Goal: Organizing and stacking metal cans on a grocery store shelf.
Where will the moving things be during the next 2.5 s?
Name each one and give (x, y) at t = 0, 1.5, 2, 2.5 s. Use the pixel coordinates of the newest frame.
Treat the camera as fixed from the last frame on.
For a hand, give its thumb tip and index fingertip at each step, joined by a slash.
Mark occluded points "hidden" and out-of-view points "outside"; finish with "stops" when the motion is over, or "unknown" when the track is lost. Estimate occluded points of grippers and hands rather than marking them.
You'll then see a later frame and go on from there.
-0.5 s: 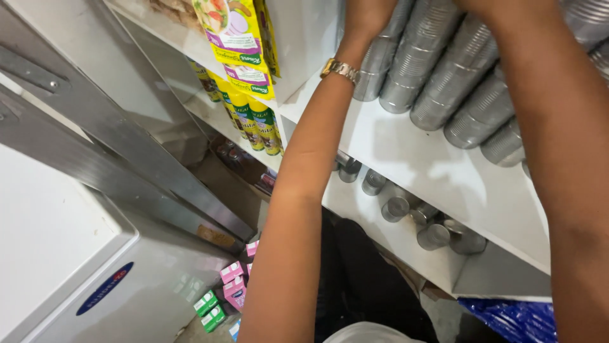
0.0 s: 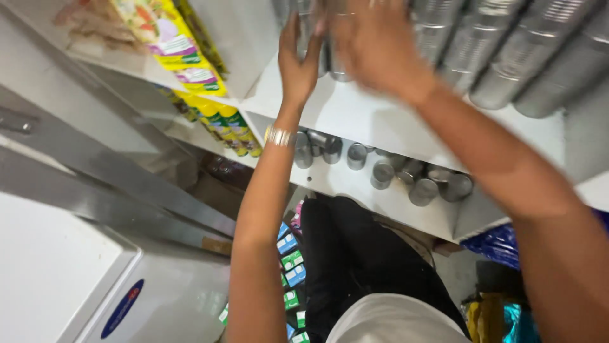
left hand: (319, 33)/(299, 11) (376, 182)/(363, 170) unknown

